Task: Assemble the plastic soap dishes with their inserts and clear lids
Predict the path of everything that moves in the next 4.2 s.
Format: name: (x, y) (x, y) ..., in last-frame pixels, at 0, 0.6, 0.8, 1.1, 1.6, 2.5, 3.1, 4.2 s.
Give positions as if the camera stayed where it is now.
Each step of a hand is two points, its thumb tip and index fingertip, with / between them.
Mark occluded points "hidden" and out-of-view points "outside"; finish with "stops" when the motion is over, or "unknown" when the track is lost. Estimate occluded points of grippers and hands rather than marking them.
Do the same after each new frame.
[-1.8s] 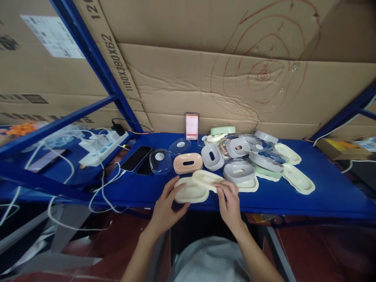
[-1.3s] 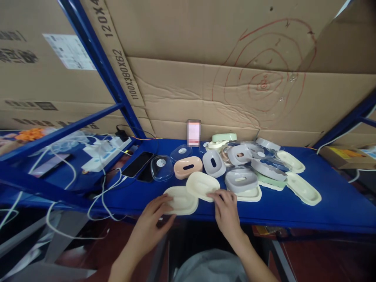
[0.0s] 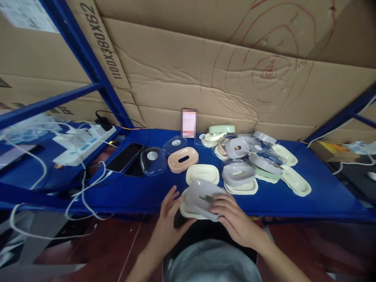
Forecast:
gray slotted insert: (205, 198) (197, 195) (196, 194) (194, 197) (196, 194) (196, 194) (198, 195) (195, 199)
clear lid with sticker: (153, 161) (153, 161) (153, 161) (153, 161) (161, 173) (193, 189) (197, 189) (195, 194)
left hand: (190, 216)/(186, 198) (185, 209)/(186, 198) (186, 209)/(186, 197) (165, 189)/(167, 175) (155, 187)/(157, 173) (184, 210)/(185, 195) (194, 200)/(191, 182) (196, 211)/(193, 184)
right hand: (221, 218)/(211, 212) (204, 212)/(196, 206) (202, 210)/(195, 203) (201, 215)/(193, 205) (202, 210)/(200, 189) (206, 204)/(204, 181) (206, 203)/(208, 177) (204, 209)/(199, 189)

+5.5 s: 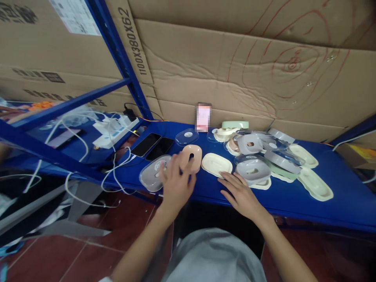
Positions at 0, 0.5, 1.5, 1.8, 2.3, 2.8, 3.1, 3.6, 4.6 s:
cream soap dish base: (217, 165) (213, 177) (215, 182) (215, 181) (215, 190) hidden hidden hidden hidden
gray slotted insert: (155, 175) (176, 163) (183, 157) stops
clear lid with sticker: (156, 171) (176, 159) (183, 153) stops
pink slotted insert: (191, 158) (191, 158) (210, 154) (218, 155) (214, 177) (212, 179) (215, 179) (216, 180) (203, 179)
clear lid with sticker: (187, 137) (187, 137) (187, 137) (187, 137) (187, 137) (187, 137) (189, 135) (209, 163) (203, 174)
left hand: (191, 172)/(192, 158) (177, 170)/(172, 158) (213, 171)/(213, 161) (207, 163)/(211, 160) (209, 193)/(209, 182) (193, 156)/(194, 150) (193, 141)/(189, 128) (208, 175)/(211, 154) (205, 185)/(202, 169)
right hand: (223, 191)/(216, 180) (231, 189)/(218, 190) (223, 192)/(217, 180) (223, 192)/(219, 177) (225, 191)/(217, 179) (224, 191)/(217, 178) (223, 190)/(218, 176) (224, 189)/(229, 168) (224, 189)/(221, 173)

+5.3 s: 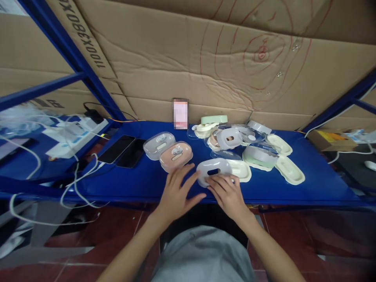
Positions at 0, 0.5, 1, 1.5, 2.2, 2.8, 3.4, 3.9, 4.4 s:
gray slotted insert: (213, 172) (245, 170) (215, 181) (200, 184) (197, 188) (196, 187) (179, 177) (183, 166) (183, 166)
cream soap dish base: (237, 170) (229, 167) (195, 190) hidden hidden hidden hidden hidden hidden
clear lid with sticker: (225, 155) (225, 155) (225, 155) (225, 155) (198, 183) (197, 182) (179, 173) (183, 162) (183, 162)
gray slotted insert: (229, 139) (229, 139) (229, 139) (229, 139) (229, 139) (229, 139) (230, 139) (211, 179) (202, 179)
left hand: (201, 190)/(199, 171) (226, 196)/(229, 182) (188, 202)/(190, 188) (191, 200)/(192, 192) (190, 200)/(183, 178) (190, 201)/(187, 180) (174, 189)/(165, 175) (210, 198)/(213, 186) (195, 198)/(200, 188)
right hand: (212, 188)/(208, 180) (241, 184)/(238, 176) (211, 196)/(206, 188) (212, 194)/(205, 181) (207, 197)/(198, 183) (204, 198)/(195, 185) (225, 156)/(225, 144) (241, 174)/(244, 160) (249, 165)/(249, 158)

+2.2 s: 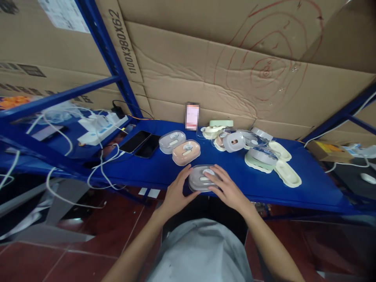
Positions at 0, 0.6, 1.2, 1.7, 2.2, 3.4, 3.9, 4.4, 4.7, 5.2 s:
gray slotted insert: (204, 179) (203, 179) (188, 169) (192, 160) stops
clear lid with sticker: (204, 175) (204, 175) (188, 165) (193, 156) stops
gray slotted insert: (234, 142) (234, 142) (234, 141) (216, 174) (208, 173) (208, 173) (219, 171) (214, 177) stops
cream soap dish base: (288, 174) (288, 174) (288, 174) (288, 174) (288, 174) (283, 187) (219, 184) hidden hidden hidden
gray slotted insert: (262, 157) (262, 157) (262, 157) (262, 157) (266, 155) (253, 151) stops
left hand: (197, 189)/(193, 169) (197, 190)/(195, 172) (183, 179)/(177, 166) (214, 189)/(218, 179) (201, 188)/(206, 180) (201, 187)/(205, 179) (212, 184)/(218, 178) (211, 192)/(215, 183) (209, 190)/(214, 183) (208, 190)/(212, 184)
right hand: (212, 187)/(206, 174) (209, 189)/(202, 176) (229, 154)/(230, 145) (243, 170)/(246, 158) (251, 164)/(250, 157) (283, 202)/(282, 197) (236, 188)/(233, 175) (225, 186)/(218, 176) (254, 162)/(253, 152) (250, 155)/(249, 147)

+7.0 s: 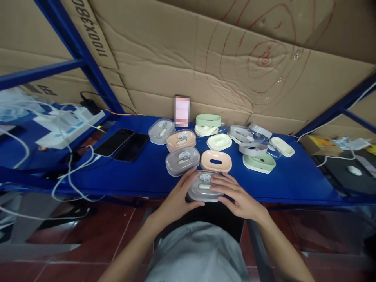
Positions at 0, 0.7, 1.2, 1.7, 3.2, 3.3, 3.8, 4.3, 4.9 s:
gray slotted insert: (205, 187) (205, 188) (204, 187) (200, 195) (152, 159) stops
clear lid with sticker: (206, 183) (205, 183) (204, 182) (199, 191) (149, 156) stops
pink slotted insert: (216, 161) (216, 161) (216, 161) (216, 161) (204, 176) (204, 175) (205, 173) (216, 164) (216, 164)
green slotted insert: (259, 161) (259, 161) (259, 161) (259, 161) (248, 162) (237, 165) (249, 162) (276, 163) (292, 173)
left hand: (202, 202)/(200, 173) (200, 202)/(202, 177) (200, 201)/(200, 177) (193, 209)/(191, 188) (197, 191)/(198, 183) (196, 190)/(198, 182) (197, 189)/(200, 182) (207, 177)/(211, 171) (207, 176)/(210, 170)
right hand: (219, 200)/(208, 191) (215, 202)/(206, 195) (212, 201)/(206, 189) (221, 194)/(218, 174) (247, 170)/(243, 165) (238, 175)/(233, 169) (249, 170)/(253, 167) (281, 178)/(281, 173) (248, 186)/(244, 178)

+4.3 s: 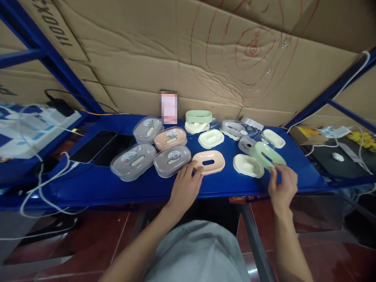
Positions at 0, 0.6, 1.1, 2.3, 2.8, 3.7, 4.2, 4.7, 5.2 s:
pink slotted insert: (208, 162) (208, 162) (211, 168) (208, 173) (210, 175) (207, 177) (141, 138) stops
green slotted insert: (267, 157) (283, 164) stops
cream soap dish base: (248, 165) (243, 167) (217, 181) hidden hidden hidden hidden hidden hidden
clear lid with sticker: hidden hidden hidden (229, 160) (211, 171) (208, 173) (140, 132) stops
cream soap dish base: (211, 139) (211, 139) (211, 139) (211, 139) (211, 139) (211, 139) (211, 139) (212, 139) (215, 167)
left hand: (200, 176)/(204, 169) (199, 175)/(202, 169) (205, 181)/(207, 175) (202, 185)/(200, 182) (204, 188)/(204, 166) (202, 189)/(202, 167) (152, 152)/(127, 140) (179, 168)/(170, 150) (208, 180)/(212, 172)
right hand: (273, 171)/(272, 166) (242, 181)/(238, 173) (222, 183)/(219, 169) (242, 152)/(246, 144) (221, 174)/(223, 161) (211, 192)/(206, 172) (215, 178)/(214, 160) (213, 161)/(212, 146) (248, 158)/(247, 150)

